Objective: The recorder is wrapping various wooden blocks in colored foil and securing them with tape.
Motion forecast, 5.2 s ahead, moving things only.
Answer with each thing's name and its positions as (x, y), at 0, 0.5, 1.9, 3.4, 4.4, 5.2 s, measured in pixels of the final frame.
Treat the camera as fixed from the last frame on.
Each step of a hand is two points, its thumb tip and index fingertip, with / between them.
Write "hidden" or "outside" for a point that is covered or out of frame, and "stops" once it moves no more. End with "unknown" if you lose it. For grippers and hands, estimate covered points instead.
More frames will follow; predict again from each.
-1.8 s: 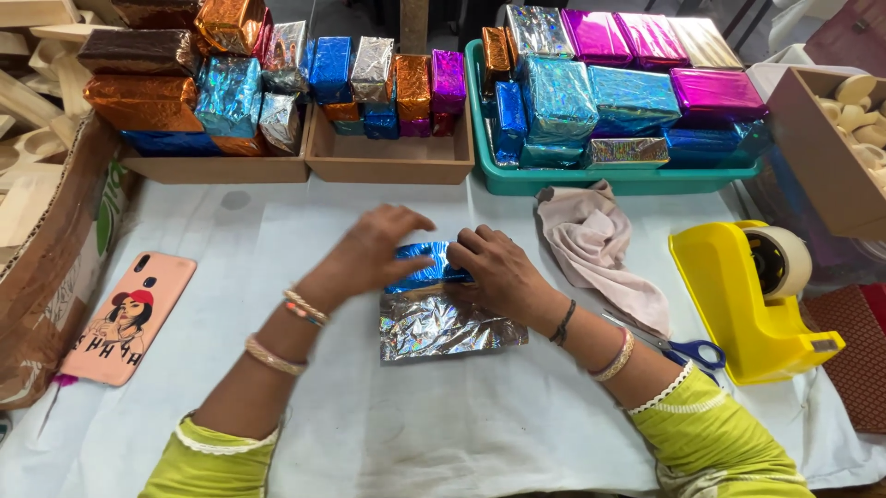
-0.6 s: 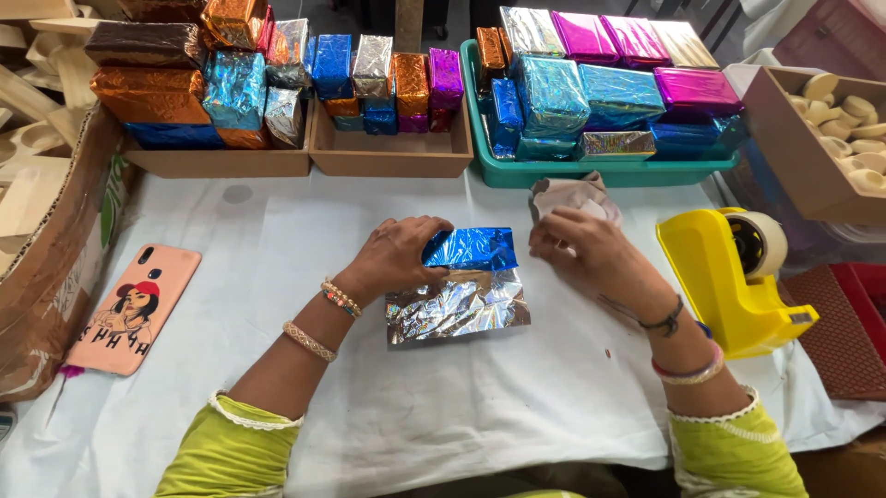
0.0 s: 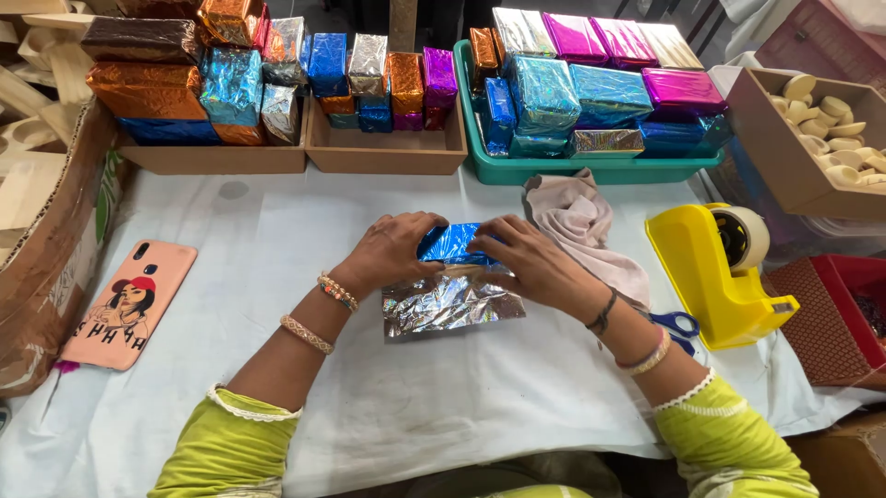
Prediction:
wooden block in blue and silver foil: (453, 271) (446, 269) (454, 265) (445, 247) (450, 228) (426, 228)
left hand: (438, 267)/(441, 225) (403, 267)/(427, 224) (431, 246)/(422, 220) (422, 241)/(426, 218) (425, 226)/(425, 213) (377, 209)/(392, 184)
right hand: (479, 279)/(470, 249) (482, 253)/(478, 242) (490, 202)/(487, 200) (472, 252)/(462, 239) (482, 233)/(501, 228) (441, 231)/(430, 200)

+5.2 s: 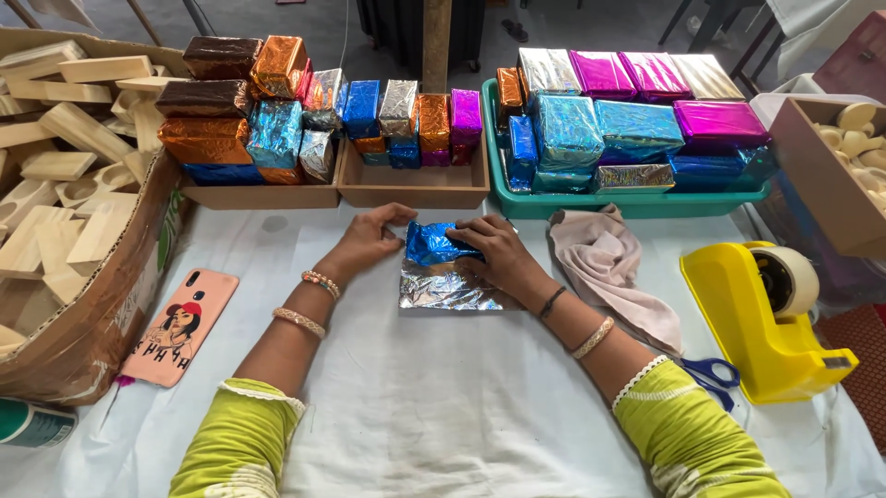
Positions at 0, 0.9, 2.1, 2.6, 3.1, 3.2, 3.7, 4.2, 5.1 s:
wooden block in blue and silver foil: (446, 259) (457, 261) (463, 256) (460, 246) (460, 243) (460, 242) (455, 240) (457, 239) (465, 239)
left hand: (400, 240)/(414, 216) (452, 248)/(448, 231) (448, 254)/(450, 239) (446, 256)/(449, 240) (452, 269)/(447, 238) (446, 258)/(444, 234) (418, 219)/(411, 216) (451, 254)/(465, 235) (457, 262)/(466, 232)
right hand: (460, 262)/(449, 232) (464, 263)/(450, 228) (476, 271)/(476, 246) (475, 281)/(479, 268) (476, 227)/(487, 220) (477, 227)/(487, 221) (475, 227)/(484, 222) (476, 228)/(484, 221) (509, 233)/(511, 214)

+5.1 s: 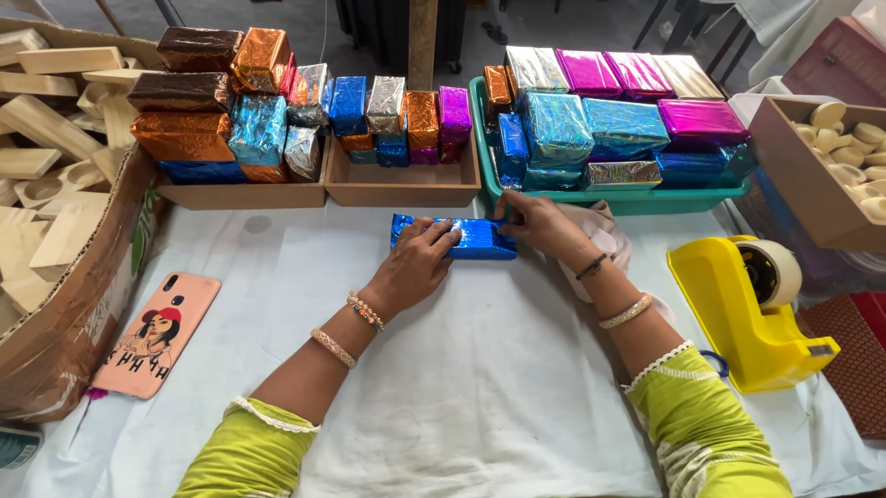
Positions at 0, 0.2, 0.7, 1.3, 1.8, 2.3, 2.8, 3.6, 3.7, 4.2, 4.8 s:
strip of clear tape: hidden hidden hidden hidden (797, 318) (804, 318) (813, 324) (824, 357) (819, 360) (779, 389) (476, 230)
right hand: (499, 232)/(501, 213) (501, 231)/(497, 219) (603, 237)/(599, 225) (856, 369)/(853, 366) (817, 323)/(819, 331) (818, 332)/(823, 332) (836, 340)/(865, 335) (840, 365)/(876, 372) (833, 368)/(866, 374) (800, 389)/(828, 400) (486, 240)/(496, 224)

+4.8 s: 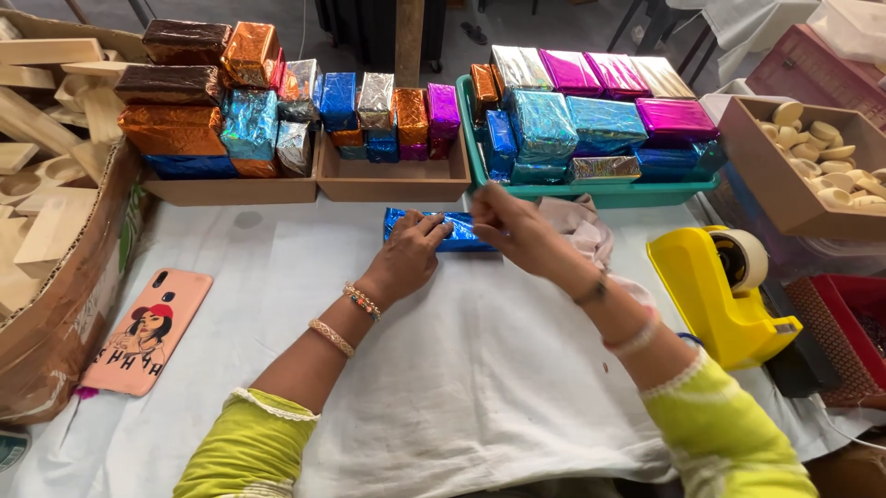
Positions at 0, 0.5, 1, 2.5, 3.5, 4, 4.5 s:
wooden block in blue and silver foil: (447, 231) (446, 231) (447, 232) (442, 231) (438, 186) (441, 205) (442, 213)
strip of clear tape: (464, 221) (446, 212) hidden hidden hidden hidden hidden
left hand: (428, 253)/(449, 225) (428, 255)/(448, 226) (427, 253)/(448, 225) (433, 244)/(442, 206) (443, 224)/(407, 174) (447, 197)/(435, 165) (438, 195)/(434, 187)
right hand: (473, 231)/(483, 214) (450, 209)/(455, 198) (450, 210)/(445, 204) (453, 233)/(466, 216) (442, 198)/(449, 166) (448, 215)/(451, 174) (451, 202)/(455, 174)

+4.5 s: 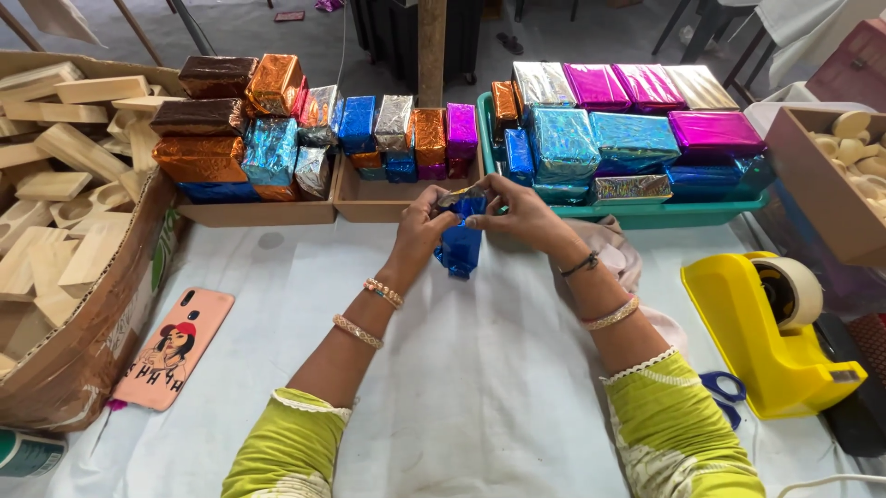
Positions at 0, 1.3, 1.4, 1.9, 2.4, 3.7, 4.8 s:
left hand: (457, 216)/(454, 208) (449, 192)/(445, 206) (444, 191)/(445, 205) (449, 219)/(438, 217) (457, 225)/(456, 215) (467, 250)/(473, 232) (469, 245)/(472, 229)
right hand: (468, 225)/(473, 196) (462, 222)/(464, 190) (460, 213)/(460, 191) (468, 213)/(467, 188) (468, 217)/(466, 191) (472, 201)/(461, 192) (466, 206)/(463, 200)

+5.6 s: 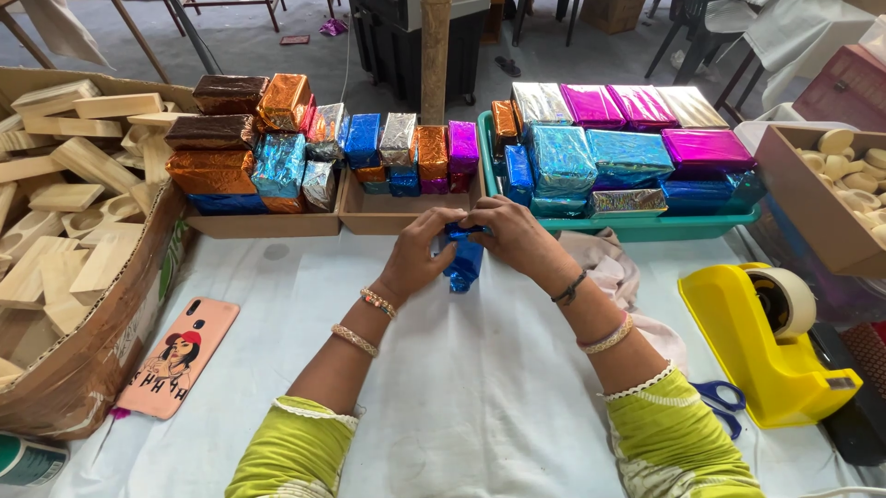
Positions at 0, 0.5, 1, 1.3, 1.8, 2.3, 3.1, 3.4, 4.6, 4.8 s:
left hand: (454, 246)/(462, 213) (459, 249)/(461, 225) (462, 251)/(464, 227) (460, 242)/(460, 220) (463, 239)/(454, 222) (460, 227)/(453, 223) (455, 220)/(451, 219) (457, 219)/(453, 218) (476, 252)/(474, 227) (476, 250)/(474, 228)
right hand: (471, 238)/(464, 227) (470, 236)/(473, 227) (478, 227)/(478, 219) (480, 225)/(484, 213) (480, 229)/(483, 219) (481, 226)/(479, 217) (476, 230)/(472, 222) (475, 231)/(469, 225) (467, 210)/(468, 203) (469, 204)/(472, 201)

